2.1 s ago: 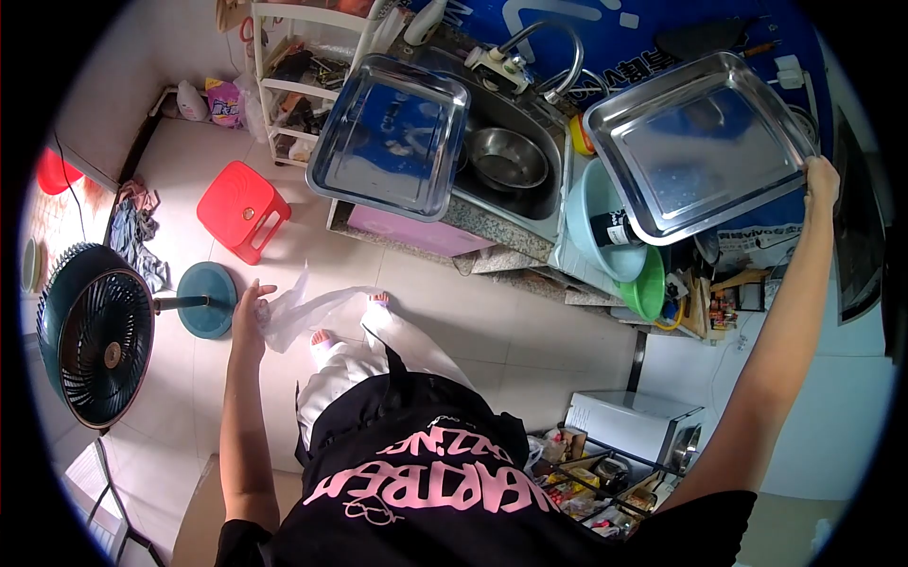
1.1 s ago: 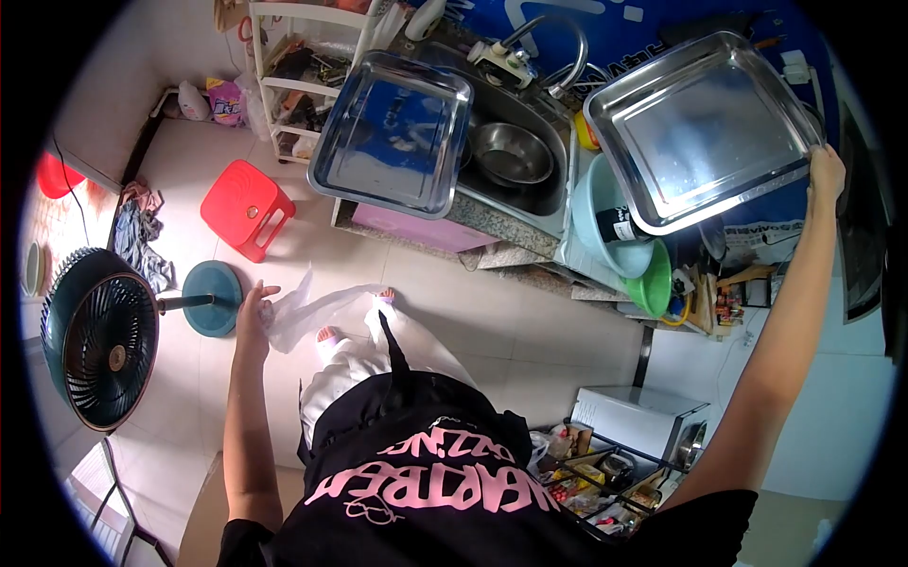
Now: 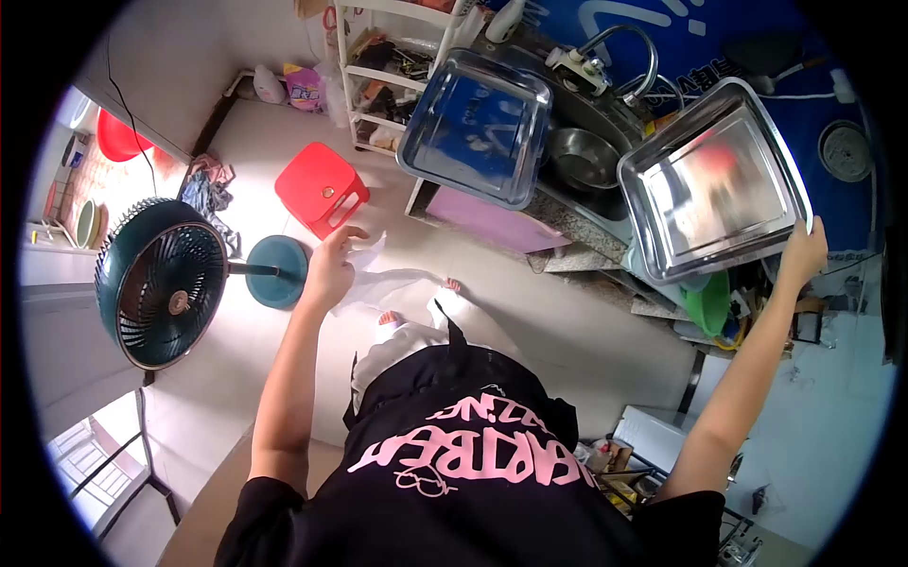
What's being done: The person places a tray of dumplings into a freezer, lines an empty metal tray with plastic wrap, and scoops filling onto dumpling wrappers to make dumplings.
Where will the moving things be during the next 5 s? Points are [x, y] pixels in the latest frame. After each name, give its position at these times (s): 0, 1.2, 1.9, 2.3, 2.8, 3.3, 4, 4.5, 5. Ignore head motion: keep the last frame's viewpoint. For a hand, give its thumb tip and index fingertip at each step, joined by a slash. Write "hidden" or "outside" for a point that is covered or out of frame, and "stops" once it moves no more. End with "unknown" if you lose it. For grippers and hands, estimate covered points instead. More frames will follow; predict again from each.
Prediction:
rectangular steel tray: [714, 181] [649, 362] [674, 392] [702, 409] [735, 404] [749, 415] [751, 421] [768, 357] [765, 407]
clear plastic sheet: [376, 276] [661, 420] [693, 425] [720, 438] [736, 421] [743, 419] [753, 421] [771, 362] [765, 409]
left hand: [346, 265]/[361, 239] [620, 339]/[643, 369] [703, 355]/[745, 340] [738, 371]/[744, 362] [741, 396]/[727, 365] [745, 399]/[752, 385] [755, 397]/[752, 393] [779, 357]/[777, 349] [778, 397]/[776, 394]
right hand: [801, 220]/[805, 219] [743, 352]/[746, 373] [705, 402]/[720, 382] [760, 410]/[759, 404] [743, 442]/[759, 435] [753, 450]/[762, 444] [763, 450]/[761, 451] [744, 437]/[741, 435] [759, 434]/[758, 432]

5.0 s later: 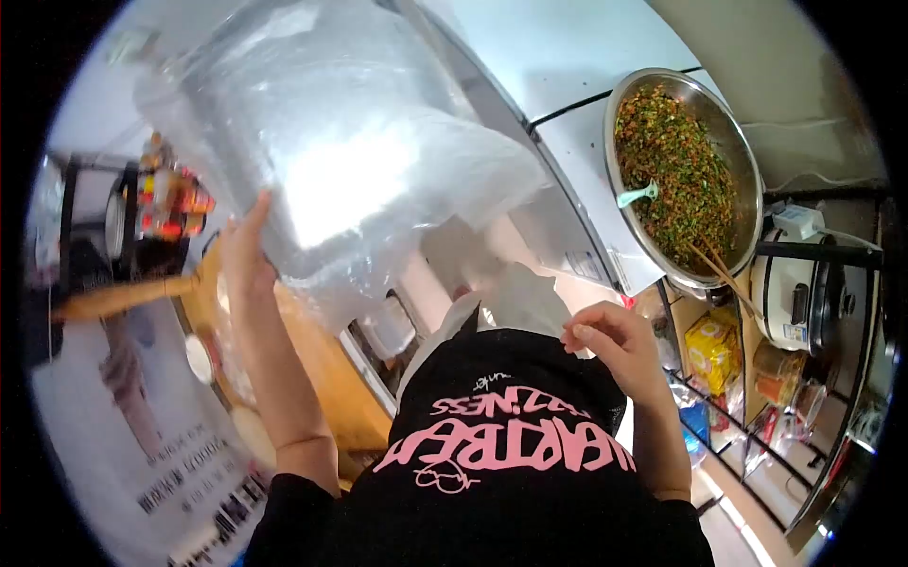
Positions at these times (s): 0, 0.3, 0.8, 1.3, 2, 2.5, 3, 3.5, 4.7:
rectangular steel tray: [333, 149] [451, 51] [531, 32] [565, 38] [569, 19] stops
clear plastic sheet: [348, 163] [446, 67] [524, 38] [546, 30] [562, 7] [561, 10] [560, 28] stops
left hand: [266, 194]/[264, 189] [382, 56]/[376, 61] [479, 3]/[466, 8] outside/[511, 2] [587, 4]/outside [591, 17]/[610, 7] [592, 12]/[606, 8] [599, 15]/[612, 4] unknown
right hand: [582, 330]/[572, 327] [583, 195]/[570, 199] [619, 67]/[617, 64] [522, 24]/[540, 17] [629, 29]/[637, 34] [608, 3]/[621, 0] [608, 23]/[623, 24] [605, 26]/[623, 26] [611, 33]/[638, 32]

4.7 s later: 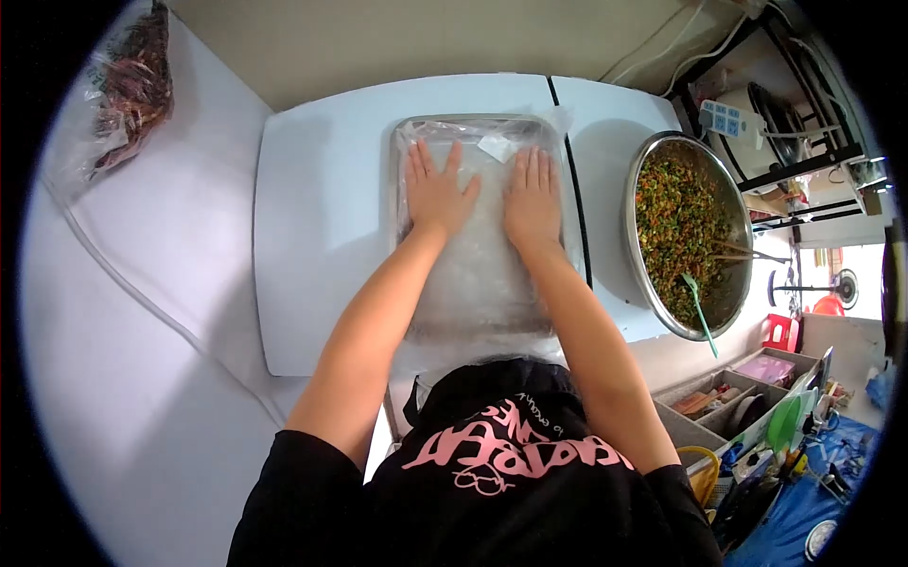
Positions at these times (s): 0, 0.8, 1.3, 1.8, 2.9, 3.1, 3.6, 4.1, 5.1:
right hand: [512, 186]/[527, 151] [477, 298]/[454, 269] [489, 347]/[460, 325] [503, 314]/[509, 282] [504, 205]/[516, 173] [565, 307]/[567, 280] outside/[639, 557] outside outside

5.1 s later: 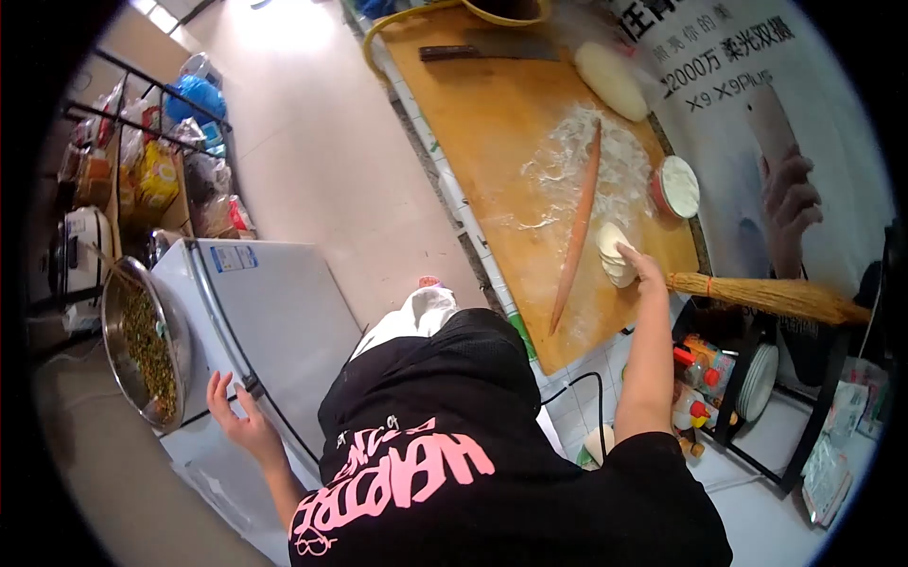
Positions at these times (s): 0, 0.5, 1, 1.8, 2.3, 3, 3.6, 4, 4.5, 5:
stack of dumpling wrappers: [616, 255] [616, 263] [488, 179] [253, 493] [251, 483] stops
single round dumpling wrapper: hidden hidden hidden hidden hidden hidden [248, 501] [214, 511] [181, 453] [178, 449]
mint green plastic spoon: [160, 327] [160, 327] [160, 327] [160, 327] [160, 327] [161, 335] [143, 327] [143, 306] [163, 351] [177, 366]
left hand: [237, 391]/[228, 377] [205, 438]/[198, 426] [201, 467]/[195, 459] [287, 499]/[279, 495] [244, 497]/[248, 499] [259, 492]/[268, 498] [246, 502]/[248, 506] [213, 519]/[206, 515] [172, 457]/[174, 441] [174, 460]/[173, 440]
right hand: [620, 243]/[620, 249] [622, 250]/[620, 251] [514, 181]/[491, 157] [248, 502]/[242, 490] [116, 337]/[117, 340] [154, 345]/[149, 350] [127, 338]/[123, 340] [113, 306]/[121, 310] [143, 356]/[143, 357] [153, 372]/[156, 374]

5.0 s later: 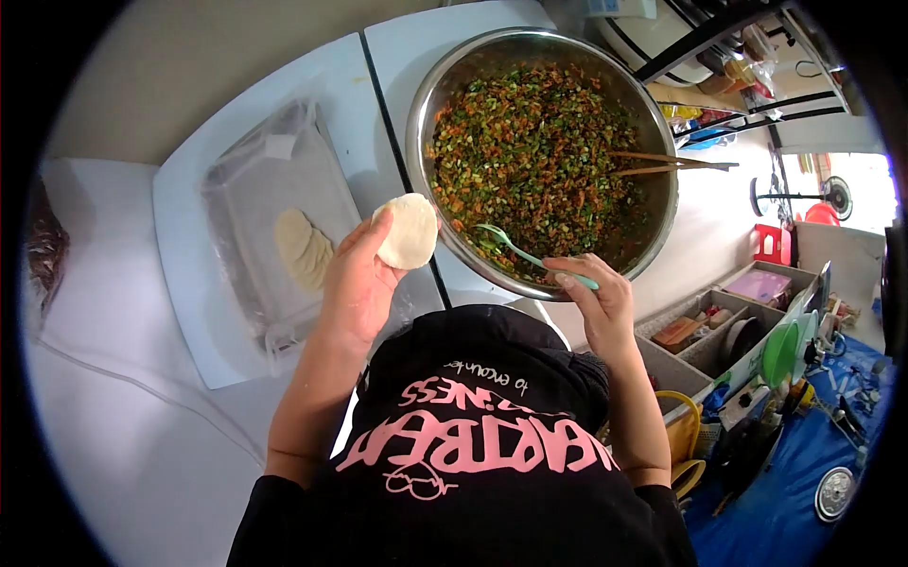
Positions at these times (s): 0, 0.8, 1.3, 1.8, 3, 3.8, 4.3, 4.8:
single round dumpling wrapper: [406, 231] [467, 218] [525, 211] [520, 181] [522, 225] [543, 226] [557, 248] [555, 232]
mint green plastic spoon: [532, 258] [593, 235] [613, 233] [547, 233] [592, 231] [568, 249] [570, 271] [570, 271]
left hand: [385, 211]/[418, 206] [444, 197]/[480, 190] [495, 187]/[532, 176] [490, 161]/[530, 152] [488, 181]/[543, 190] [525, 231]/[556, 188] [572, 296]/[579, 208] [572, 261]/[579, 194]
right hand: [566, 278]/[554, 264] [663, 257]/[636, 246] [676, 278]/[649, 256] [563, 306]/[564, 283] [683, 236]/[662, 240] [571, 311]/[579, 273] [571, 278]/[580, 261] [583, 265]/[604, 235]

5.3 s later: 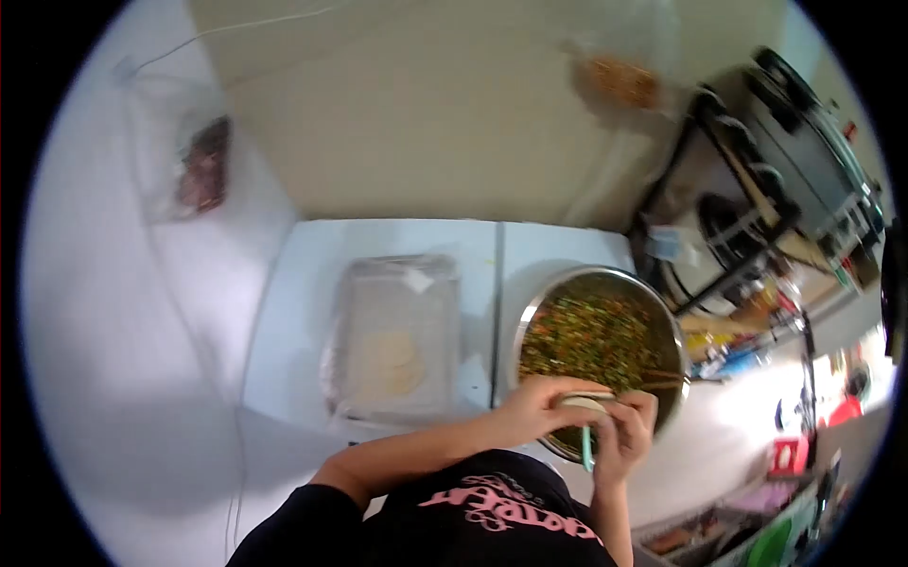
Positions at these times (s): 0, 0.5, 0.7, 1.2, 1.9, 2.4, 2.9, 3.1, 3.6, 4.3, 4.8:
single round dumpling wrapper: [583, 404] [589, 405] [593, 405] [608, 393] [599, 390] [596, 396] [597, 401] [597, 398] [588, 406] [578, 421] [650, 498]
left hand: [592, 417]/[605, 392] [594, 416]/[605, 395] [597, 415]/[609, 399] [605, 394]/[616, 384] [598, 390]/[608, 379] [598, 395]/[600, 383] [598, 409]/[601, 389] [598, 410]/[599, 385] [596, 416]/[600, 382] [588, 437]/[602, 399] [653, 507]/[668, 462]
right hand: [597, 420]/[605, 408] [605, 414]/[610, 411] [608, 415]/[614, 412] [619, 406]/[624, 383] [620, 398]/[624, 391] [613, 403]/[619, 398] [613, 405]/[619, 392] [614, 407]/[618, 398] [608, 411]/[610, 403] [596, 431]/[600, 420] [657, 510]/[665, 502]

